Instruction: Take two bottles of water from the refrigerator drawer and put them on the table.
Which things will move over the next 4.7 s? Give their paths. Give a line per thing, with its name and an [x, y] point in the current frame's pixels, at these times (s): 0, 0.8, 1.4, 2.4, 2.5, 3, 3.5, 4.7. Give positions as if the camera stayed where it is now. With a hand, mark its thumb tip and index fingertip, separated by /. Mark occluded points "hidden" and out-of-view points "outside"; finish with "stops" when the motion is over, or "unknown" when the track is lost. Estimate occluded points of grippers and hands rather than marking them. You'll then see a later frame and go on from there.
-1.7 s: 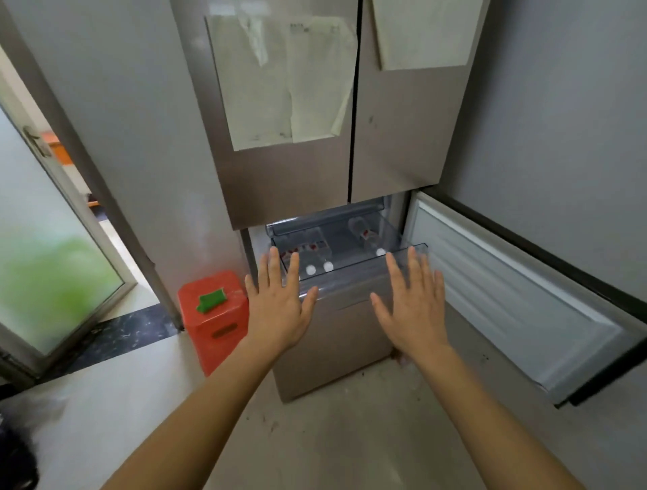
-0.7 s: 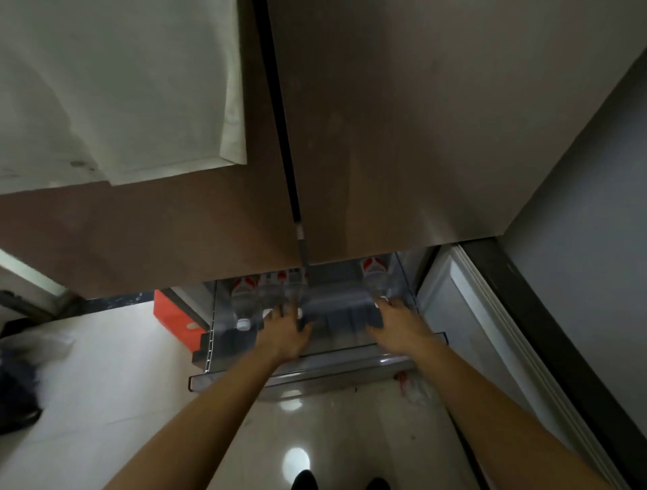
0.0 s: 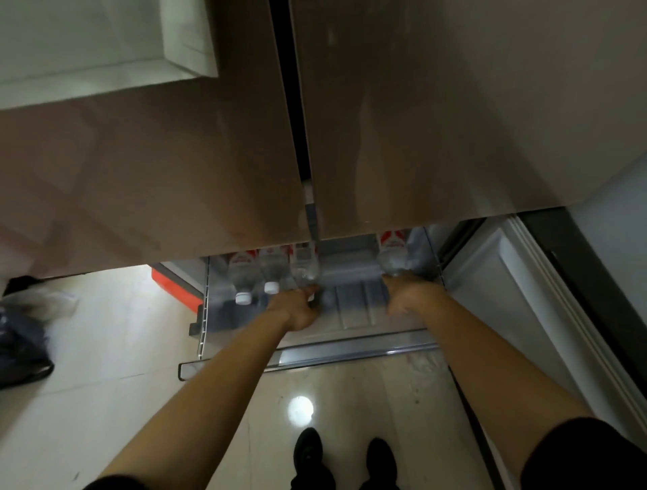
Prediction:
clear water bottle with red label: [304, 266] [308, 317] [308, 313] hidden hidden hidden hidden hidden
clear water bottle with red label: [394, 253] [390, 303] [393, 306] hidden hidden hidden hidden hidden
left hand: [322, 302]/[321, 288] [320, 308]/[301, 288] [330, 323]/[293, 300] unknown
right hand: [387, 313]/[385, 276] [377, 291]/[384, 276] [368, 317]/[408, 277] unknown

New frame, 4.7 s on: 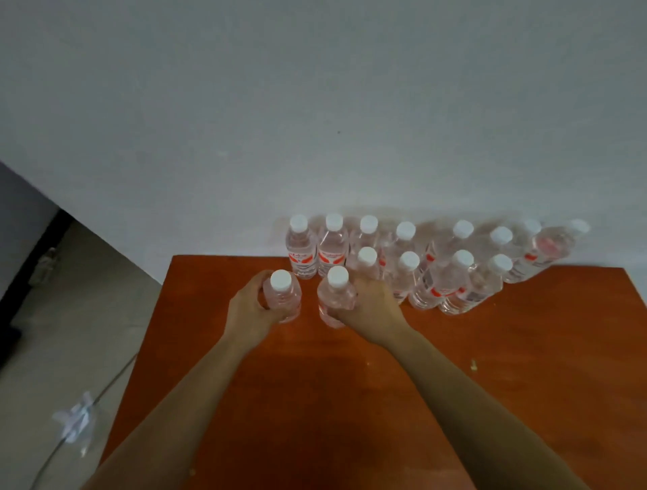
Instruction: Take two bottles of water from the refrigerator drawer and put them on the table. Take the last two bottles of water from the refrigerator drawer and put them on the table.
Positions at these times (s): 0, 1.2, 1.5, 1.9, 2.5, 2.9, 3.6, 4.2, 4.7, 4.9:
clear water bottle with red label: [284, 297] [293, 272] stops
left hand: [298, 309]/[276, 272] [470, 275]/[453, 208] outside unknown
right hand: [329, 304]/[336, 288] [571, 306]/[640, 260] unknown

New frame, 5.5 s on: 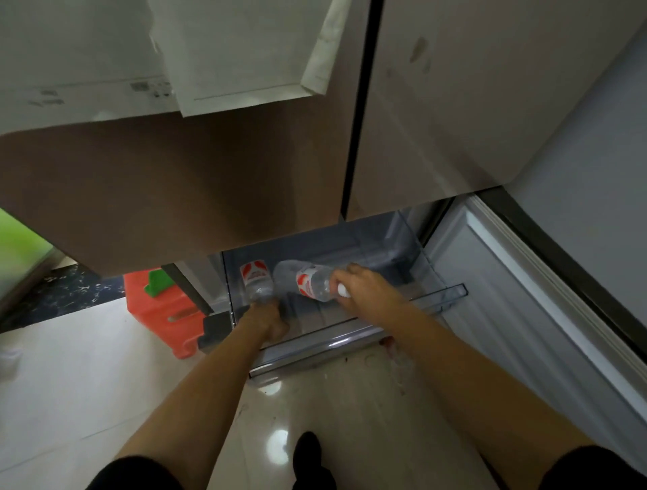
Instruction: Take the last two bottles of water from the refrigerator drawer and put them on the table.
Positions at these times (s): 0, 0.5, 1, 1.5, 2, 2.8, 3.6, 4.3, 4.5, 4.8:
clear water bottle with red label: [315, 282] [354, 293] [357, 292] [348, 286] [238, 439] hidden hidden hidden hidden hidden
clear water bottle with red label: [258, 282] [257, 283] [275, 307] [258, 307] outside hidden hidden hidden hidden hidden
left hand: [283, 325]/[277, 309] [277, 291]/[255, 274] [293, 305]/[263, 282] [278, 307]/[241, 285] outside unknown
right hand: [340, 298]/[334, 286] [348, 280]/[358, 265] [336, 308]/[365, 269] [331, 297]/[359, 260] outside/[228, 373] unknown

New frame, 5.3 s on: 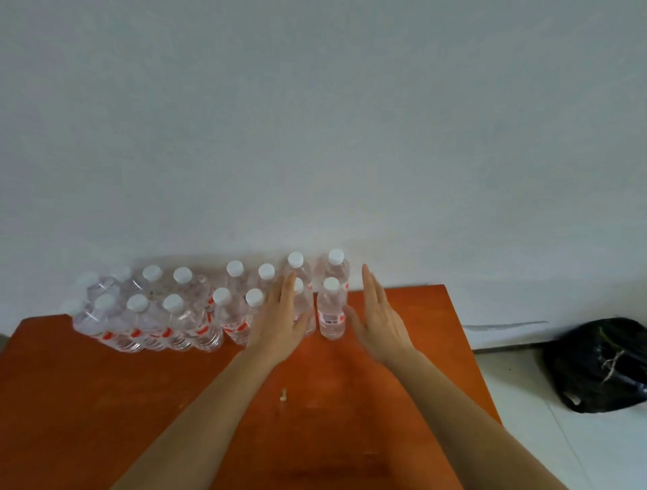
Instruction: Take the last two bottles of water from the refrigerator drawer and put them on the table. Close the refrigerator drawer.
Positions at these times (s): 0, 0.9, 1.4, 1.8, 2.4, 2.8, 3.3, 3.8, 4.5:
left hand: [314, 304]/[293, 264] outside unknown
right hand: [341, 302]/[363, 263] outside unknown

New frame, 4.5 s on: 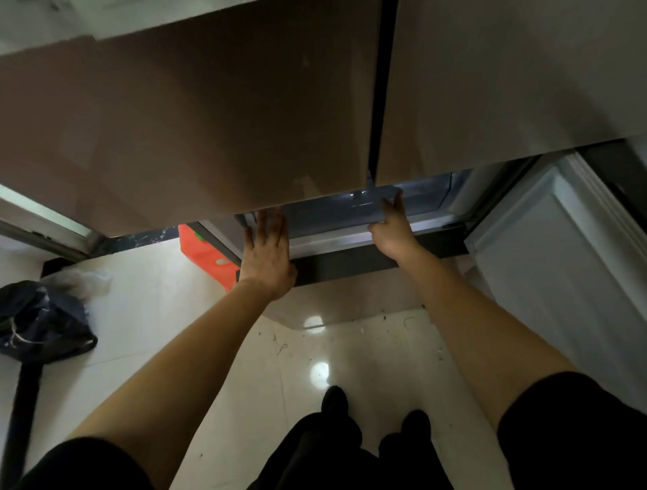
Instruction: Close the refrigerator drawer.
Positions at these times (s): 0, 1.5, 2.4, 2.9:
clear plastic refrigerator drawer: [349, 209] [449, 384] hidden hidden
refrigerator door with white inner lining: [571, 273] [490, 330] [380, 229] [377, 219]
left hand: [296, 262]/[283, 211] outside/[646, 460] [235, 326]/[198, 265] [236, 286]/[194, 232]
right hand: [374, 226]/[381, 189] outside [294, 275]/[350, 231] [293, 260]/[340, 209]

